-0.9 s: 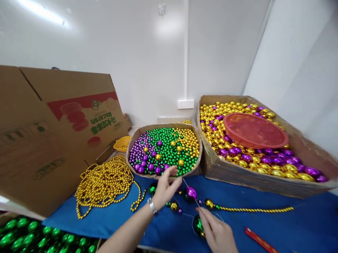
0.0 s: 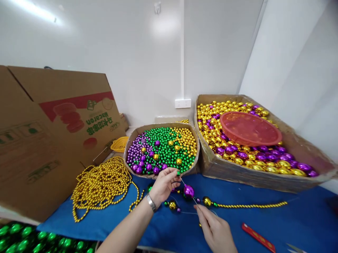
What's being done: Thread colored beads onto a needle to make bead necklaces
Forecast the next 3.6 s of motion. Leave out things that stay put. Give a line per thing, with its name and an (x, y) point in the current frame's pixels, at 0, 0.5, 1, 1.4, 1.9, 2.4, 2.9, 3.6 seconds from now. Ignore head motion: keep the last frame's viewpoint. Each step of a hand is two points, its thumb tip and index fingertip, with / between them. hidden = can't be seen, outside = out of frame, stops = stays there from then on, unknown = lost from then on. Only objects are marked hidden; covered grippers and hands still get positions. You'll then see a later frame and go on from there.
long thin needle: (189, 191) (190, 191) (196, 190) (196, 188) (196, 189) (193, 191) (193, 193) (193, 198)
large purple bead: (189, 191) (189, 192) (195, 188) (196, 187) (195, 188) (192, 190) (196, 197) (194, 200)
small green bead: (178, 172) (179, 176) (190, 178) (190, 177) (190, 178) (186, 180) (189, 187) (190, 195)
medium gold bead: (178, 162) (178, 162) (179, 161) (180, 161) (181, 161) (182, 171) (185, 179) (181, 183)
left hand: (177, 171)/(178, 171) (180, 173)/(178, 172) (181, 156)/(182, 155) (188, 154)/(189, 153) (183, 163)/(183, 159) (180, 167)/(179, 166) (185, 177)/(182, 172) (183, 184)/(177, 174)
right hand: (200, 212)/(193, 205) (201, 212)/(195, 204) (206, 208)/(199, 201) (207, 207)/(201, 200) (206, 208)/(200, 201) (203, 210)/(196, 203) (202, 210)/(196, 203) (204, 209)/(202, 205)

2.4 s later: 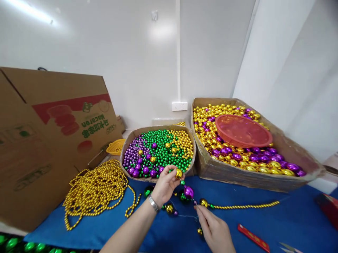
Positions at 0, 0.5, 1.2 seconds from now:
long thin needle: (190, 193) (190, 195) (190, 200)
large purple bead: (189, 192) (193, 199) (191, 202)
small green bead: (183, 183) (186, 189) (187, 197)
medium gold bead: (178, 174) (182, 181) (177, 186)
left hand: (177, 169)/(176, 168) (182, 180)/(179, 174) (180, 187)/(174, 177)

